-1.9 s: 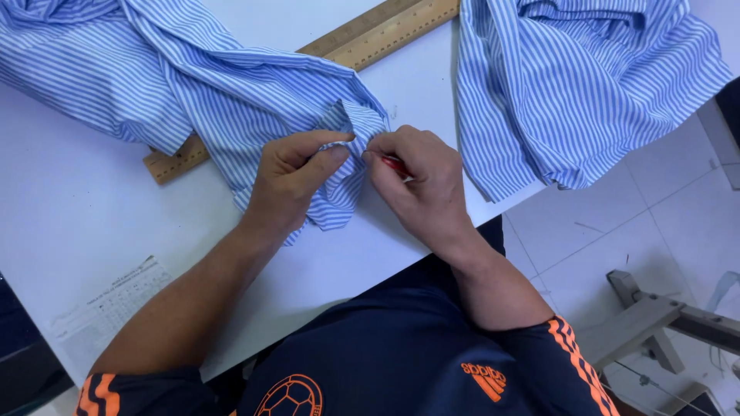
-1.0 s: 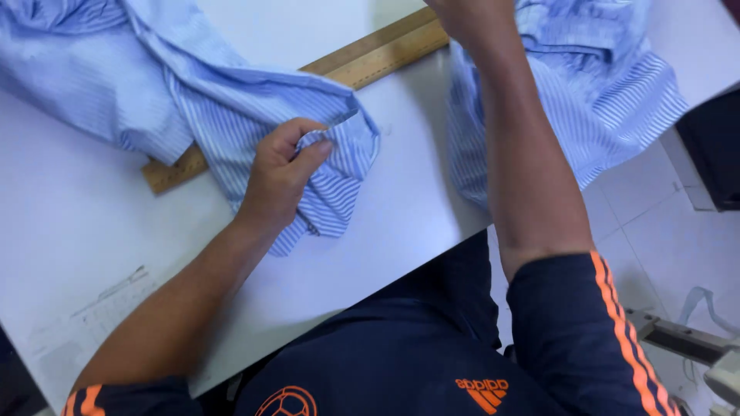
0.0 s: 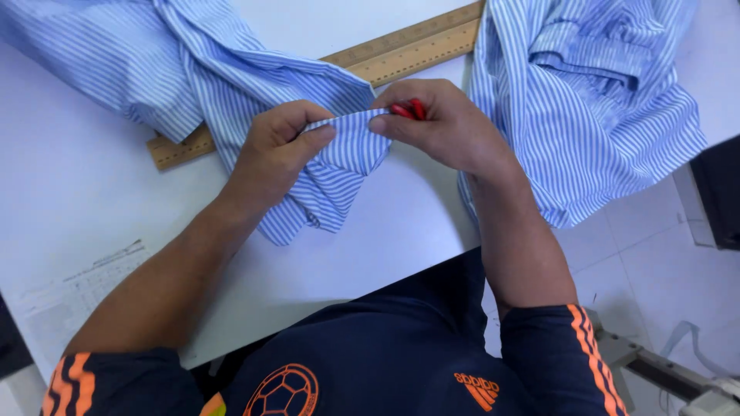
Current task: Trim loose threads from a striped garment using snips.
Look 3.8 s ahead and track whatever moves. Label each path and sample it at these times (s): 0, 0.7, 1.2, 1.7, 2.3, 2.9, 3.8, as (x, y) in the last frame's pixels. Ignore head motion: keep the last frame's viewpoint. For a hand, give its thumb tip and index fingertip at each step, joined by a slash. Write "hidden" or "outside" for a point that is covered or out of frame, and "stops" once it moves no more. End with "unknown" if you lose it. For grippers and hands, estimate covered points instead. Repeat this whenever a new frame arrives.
red thread snips: (408, 110) (403, 128) (411, 129) (368, 138) (415, 53) (438, 53) (413, 96)
blue and white striped garment: (220, 90) (202, 86) (208, 87) (222, 101) (225, 74) (222, 53) (215, 57)
left hand: (335, 130)/(337, 135) (309, 129)/(300, 125) (295, 137)/(303, 142) (305, 140)/(313, 144) (335, 149)/(335, 153) (397, 76)/(385, 92) (400, 47)/(401, 57)
right hand: (370, 125)/(372, 123) (377, 132)/(374, 128) (372, 127)/(362, 117) (339, 125)/(329, 127) (376, 60)/(379, 72) (392, 53)/(393, 57) (407, 108)/(387, 88)

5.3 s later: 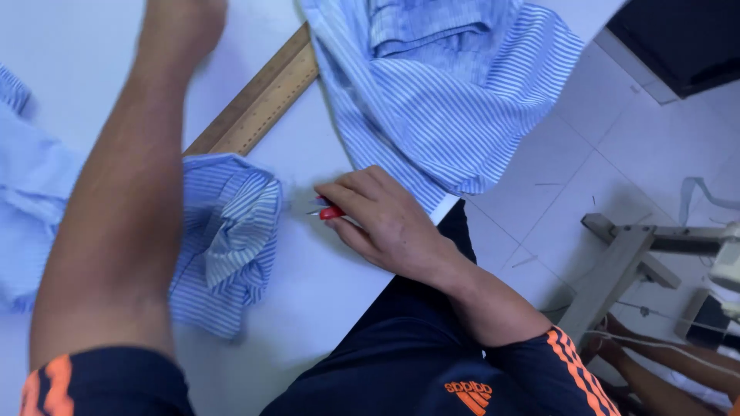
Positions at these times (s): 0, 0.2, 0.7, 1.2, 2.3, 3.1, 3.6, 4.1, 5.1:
red thread snips: (330, 213) (336, 200) (382, 155) (359, 190) (334, 261) (337, 271) (348, 237) (440, 188) (285, 214)
blue and white striped garment: (185, 225) (185, 225) (185, 225) (185, 225) (185, 225) (185, 225) (185, 225) (185, 225) (35, 328)
left hand: (219, 4)/outside (183, 31)/outside (50, 278)/(84, 186) (296, 280)/(311, 264) (336, 269)/(337, 241) (345, 269)/(348, 238) (334, 262)/(320, 231) (266, 310)/(241, 287) (188, 279)/(198, 279)
right hand: (324, 216)/(315, 189) (336, 208)/(326, 170) (389, 137)/(361, 120) (357, 182)/(341, 162) (336, 277)/(313, 245) (338, 288)/(318, 262) (361, 253)/(335, 220) (454, 173)/(412, 161) (251, 241)/(257, 237)

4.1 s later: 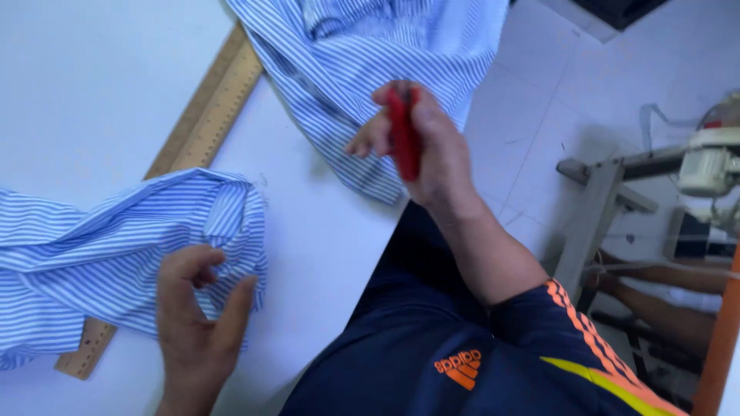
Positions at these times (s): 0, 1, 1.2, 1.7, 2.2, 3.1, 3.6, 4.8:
red thread snips: (402, 131) (250, 179) (248, 169) (247, 166) (216, 196) (239, 240) stops
blue and white striped garment: (81, 263) (16, 310) (10, 311) (11, 313) (1, 334) (7, 317) (3, 314) outside
left hand: (248, 279)/(218, 258) (164, 257)/(174, 256) (151, 247)/(170, 234) (130, 263)/(150, 229) (184, 249)/(201, 251) (196, 239)/(202, 256) (199, 241)/(208, 245) (197, 242)/(209, 249)
right hand: (412, 111)/(371, 108) (221, 211)/(227, 207) (220, 197)/(230, 197) (228, 200)/(209, 197) (208, 224)/(179, 221) (232, 255)/(221, 241) stops

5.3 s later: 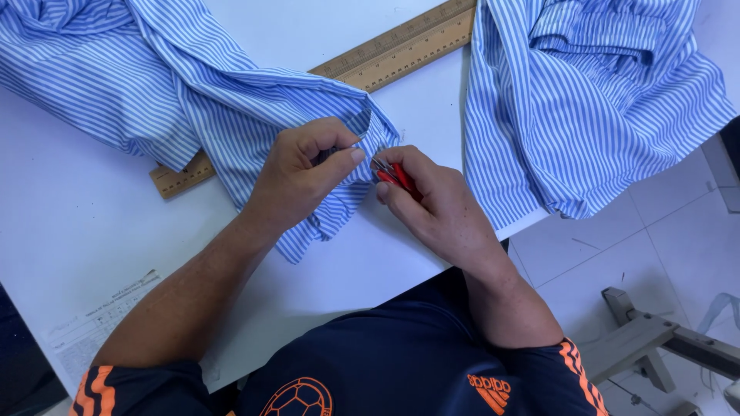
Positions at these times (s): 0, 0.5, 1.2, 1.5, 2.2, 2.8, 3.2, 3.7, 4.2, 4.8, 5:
left hand: (361, 149)/(368, 161) (361, 152)/(368, 165) (363, 155)/(367, 167) (363, 156)/(369, 168) (364, 156)/(366, 172) (367, 164)/(366, 178) (366, 165)/(369, 177) (362, 159)/(368, 166) (365, 158)/(372, 165) (368, 158)/(368, 168) (367, 158)/(366, 168)
right hand: (384, 184)/(376, 164) (383, 186)/(376, 165) (383, 185)/(377, 169) (384, 185)/(384, 170) (380, 180)/(377, 163) (383, 194)/(381, 174) (392, 185)/(392, 166) (386, 187)/(384, 167) (385, 181)/(378, 162) (385, 184)/(385, 154) (386, 185)/(386, 157)

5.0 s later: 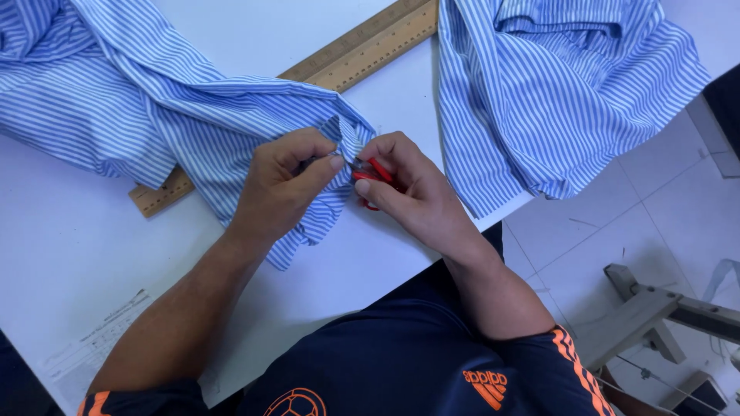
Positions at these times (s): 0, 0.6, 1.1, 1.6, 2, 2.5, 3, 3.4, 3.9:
red thread snips: (372, 176) (381, 185) (396, 160) (378, 177) stops
right hand: (362, 185)/(360, 156) (363, 185)/(363, 156) (377, 173)/(376, 144) (365, 182)/(358, 161) stops

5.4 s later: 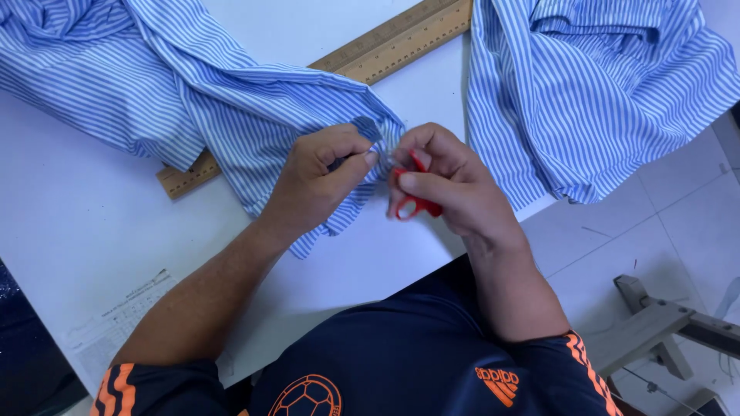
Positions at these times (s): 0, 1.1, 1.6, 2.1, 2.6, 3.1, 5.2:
red thread snips: (412, 185) (411, 168) (410, 166) (411, 168) (405, 168) (397, 171) hidden
blue and white striped garment: (212, 104) (215, 99) (216, 98) (216, 99) (215, 97) (214, 102) (192, 108)
left hand: (373, 151)/(376, 168) (367, 153)/(373, 172) (366, 154)/(373, 174) (369, 152)/(364, 180) (374, 154)/(361, 182) (373, 160)/(371, 182) (348, 127)/(331, 156)
right hand: (403, 180)/(399, 153) (398, 172)/(394, 151) (399, 173)/(393, 152) (399, 172)/(394, 153) (391, 175)/(387, 152) (387, 171)/(385, 129) unknown

